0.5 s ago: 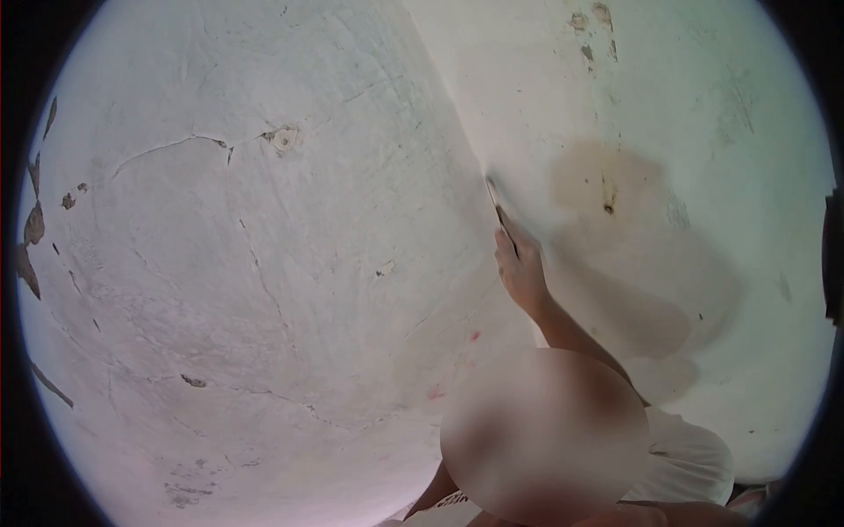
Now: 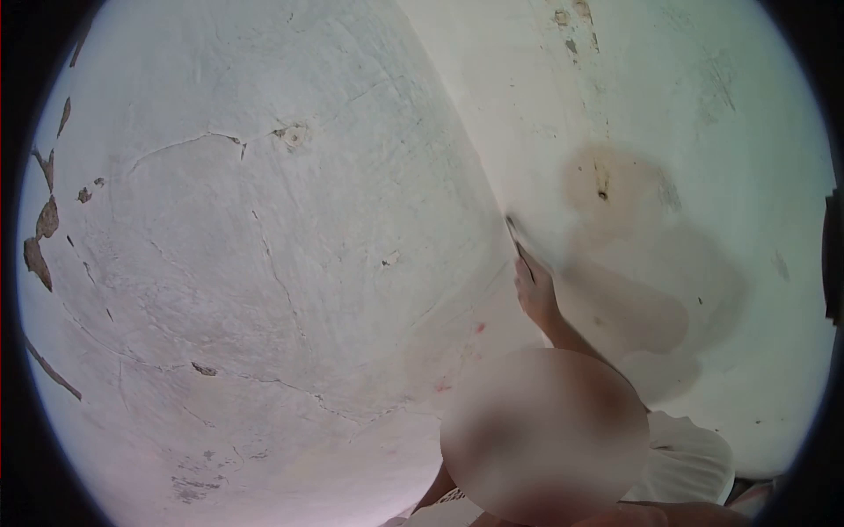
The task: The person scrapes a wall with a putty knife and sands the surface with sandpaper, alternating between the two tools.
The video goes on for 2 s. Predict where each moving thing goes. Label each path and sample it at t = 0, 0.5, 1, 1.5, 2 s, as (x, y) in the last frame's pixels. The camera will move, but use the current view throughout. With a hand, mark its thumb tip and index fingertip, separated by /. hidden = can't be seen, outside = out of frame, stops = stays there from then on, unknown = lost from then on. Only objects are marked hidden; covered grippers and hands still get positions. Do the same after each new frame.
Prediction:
narrow putty knife: (518, 248) (511, 227) (493, 201) (490, 184) (477, 169)
dark piece of sandpaper: hidden hidden (488, 426) (479, 415) (458, 401)
left hand: (511, 411)/(520, 407) (515, 403)/(524, 400) (511, 392)/(521, 390) (500, 384)/(511, 381) (485, 377)/(495, 377)
right hand: (518, 265)/(517, 248) (512, 247)/(508, 232) (497, 222)/(491, 207) (492, 201)/(488, 191) (472, 191)/(475, 184)

